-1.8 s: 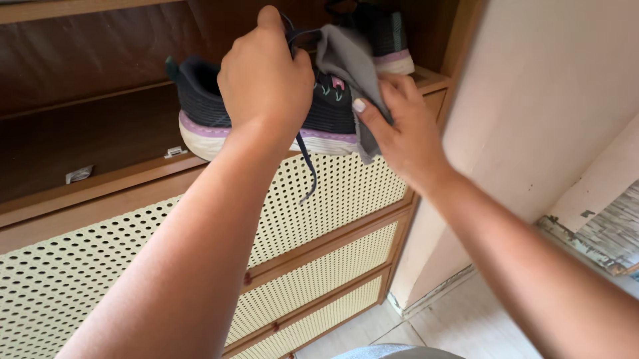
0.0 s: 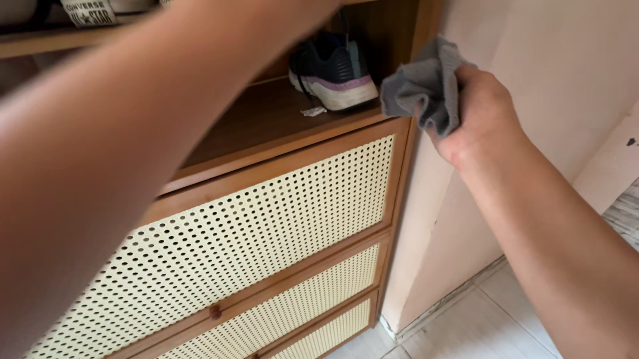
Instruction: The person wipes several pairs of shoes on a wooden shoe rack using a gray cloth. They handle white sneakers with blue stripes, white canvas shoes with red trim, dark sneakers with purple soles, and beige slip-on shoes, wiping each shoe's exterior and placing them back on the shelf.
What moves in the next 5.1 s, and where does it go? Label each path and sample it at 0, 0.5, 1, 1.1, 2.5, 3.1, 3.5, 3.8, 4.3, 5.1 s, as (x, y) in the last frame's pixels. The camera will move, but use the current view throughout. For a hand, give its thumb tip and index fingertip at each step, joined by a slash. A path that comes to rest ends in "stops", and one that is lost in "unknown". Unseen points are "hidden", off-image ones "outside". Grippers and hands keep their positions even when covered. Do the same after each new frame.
gray cloth: (424, 88) (408, 99) (386, 67) (366, 43) (367, 73) (369, 63) (372, 54) (377, 79) (316, 146) (270, 245)
dark sneaker with purple sole: (332, 72) (332, 72) (332, 72) (332, 72) (309, 117) (315, 129) (333, 131) (323, 113) (278, 79) (314, 87)
right hand: (460, 68)/(439, 62) (431, 70)/(416, 75) (387, 51)/(391, 46) (349, 70)/(377, 31) (353, 74)/(335, 83) (378, 74)/(367, 90) (397, 60)/(376, 64) (385, 79)/(365, 88) (340, 183)/(317, 187) (292, 220)/(279, 213)

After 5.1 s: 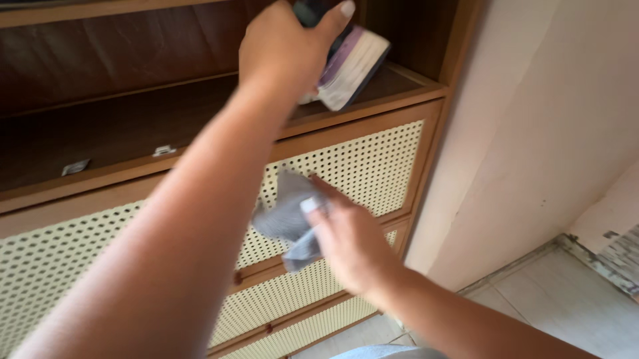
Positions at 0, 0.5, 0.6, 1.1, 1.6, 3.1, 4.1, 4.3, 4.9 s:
gray cloth: (288, 217) (395, 147) (391, 150) (393, 154) (374, 83) (343, 58) (439, 96) (484, 72) (421, 113)
dark sneaker with purple sole: (341, 55) (367, 77) (367, 79) (333, 90) (331, 84) (310, 110) (328, 100) (366, 91) (366, 156)
left hand: (347, 20)/(310, 44) (359, 103)/(352, 42) (366, 104)/(361, 42) (330, 68)/(317, 57) (330, 72)/(314, 76) (314, 42)/(310, 56) (318, 36)/(308, 27) (345, 43)/(328, 29) (323, 83)/(335, 81)
right hand: (311, 193)/(297, 187) (427, 103)/(398, 106) (423, 106)/(392, 108) (416, 106)/(397, 115) (380, 106)/(383, 71) (366, 106)/(355, 77) (458, 88)/(454, 82) (495, 65)/(491, 64) (422, 106)/(386, 97)

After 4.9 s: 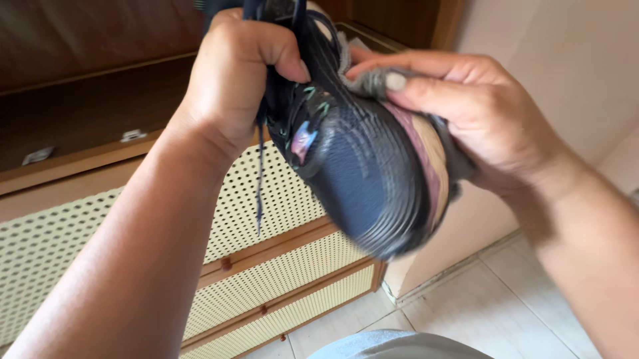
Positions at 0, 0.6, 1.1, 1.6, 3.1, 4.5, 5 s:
gray cloth: (399, 92) (384, 90) (466, 109) (638, 19) (338, 176) (274, 305) outside
dark sneaker with purple sole: (349, 140) (293, 193) (340, 156) outside hidden hidden hidden
wood-framed perforated cabinet door: (235, 197) (235, 197) (235, 197) (235, 197) (235, 197) (178, 236) (187, 285)
left hand: (294, 61)/(307, 59) (302, 84)/(300, 89) (362, 25)/(358, 28) outside (269, 201)/(283, 179) (201, 326)/(207, 330) (198, 346)/(213, 350)
right hand: (401, 84)/(362, 76) (339, 30)/(327, 37) outside outside (346, 154)/(343, 157) (263, 279)/(266, 281) (282, 326)/(269, 342)

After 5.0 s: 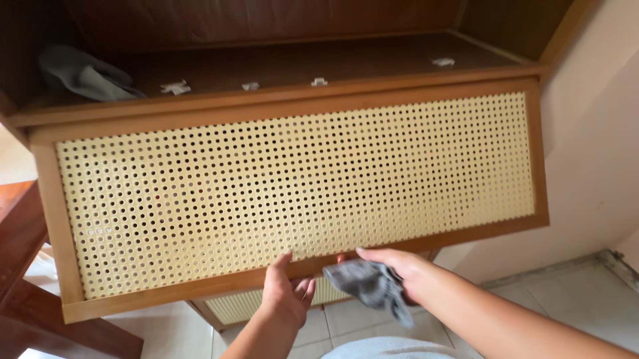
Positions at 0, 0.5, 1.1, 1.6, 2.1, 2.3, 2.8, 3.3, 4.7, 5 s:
gray cloth: (369, 285) (483, 273) (459, 185) (393, 133) (388, 136) (388, 139) (387, 137) (377, 168) (345, 220) (329, 216)
wood-framed perforated cabinet door: (310, 184) (374, 160) (353, 75) (322, 86) (318, 89) (317, 90) (316, 92) (318, 98) stops
beige strappy slip-on shoe: hidden hidden hidden (160, 134) (160, 134) (160, 134) (160, 134) (160, 134) (163, 137) (133, 149)
left hand: (287, 252)/(293, 263) (269, 237)/(287, 239) (263, 161)/(273, 165) (266, 109)/(273, 117) (268, 113)/(277, 118) (268, 116)/(275, 120) (268, 113)/(277, 117) (288, 126)/(294, 126) (200, 152)/(165, 141) (173, 167)/(154, 173)
right hand: (363, 250)/(348, 261) (485, 211)/(461, 229) (476, 123)/(457, 150) (407, 95)/(399, 109) (397, 97)/(389, 108) (396, 101)/(390, 111) (398, 99)/(391, 108) (387, 136)/(384, 148) (362, 199)/(355, 200) (346, 196)/(336, 195)

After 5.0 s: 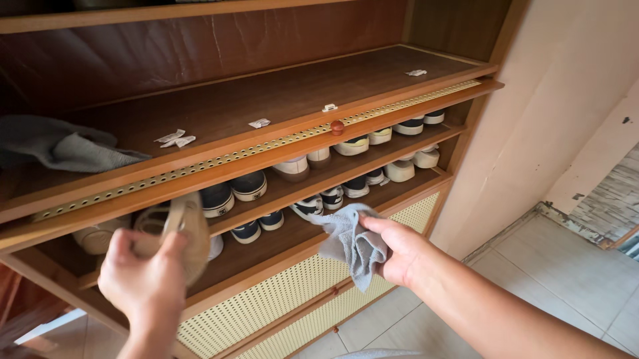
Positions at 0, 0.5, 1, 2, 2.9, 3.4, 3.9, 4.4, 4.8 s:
gray cloth: (352, 242) (279, 216) (382, 172) (422, 125) (489, 84) (505, 77) (445, 127) (463, 138) (446, 122)
beige strappy slip-on shoe: (180, 239) (332, 237) (405, 216) (443, 185) (437, 153) (432, 143) (372, 174) (377, 172) (371, 164)
left hand: (179, 234)/(155, 247) (255, 205)/(265, 206) (344, 165)/(355, 171) (415, 156)/(386, 172) (415, 178)/(402, 186) (378, 132)/(405, 146) (417, 150)/(411, 148) (441, 160)/(445, 159) (430, 149)/(430, 152)
right hand: (365, 219)/(354, 219) (303, 283)/(285, 250) (398, 192)/(376, 175) (441, 123)/(425, 117) (467, 110)/(472, 99) (466, 116)/(481, 88) (469, 128)/(455, 110) (460, 130)/(447, 111) (471, 131)/(439, 115)

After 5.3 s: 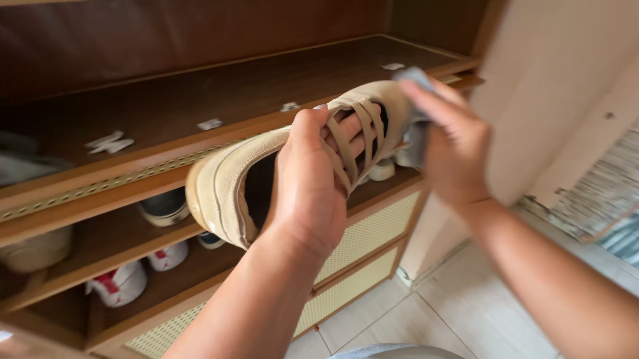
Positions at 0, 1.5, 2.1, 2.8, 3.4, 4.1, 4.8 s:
gray cloth: (415, 110) (351, 123) (335, 207) (374, 101) (371, 87) (440, 76) (373, 72)
beige strappy slip-on shoe: (300, 155) (322, 148) (329, 156) (351, 166) (338, 146) (340, 136) (379, 209)
left hand: (311, 109)/(346, 104) (286, 126)/(313, 108) (281, 122)/(343, 126) (311, 121)/(346, 119) (305, 100)/(330, 98) (337, 79)/(370, 108) (416, 173)/(412, 179)
right hand: (433, 117)/(400, 85) (357, 152)/(336, 147) (363, 178)/(329, 154) (400, 112)/(374, 84) (398, 107)/(372, 69) (437, 56)/(414, 49) (383, 76)/(367, 81)

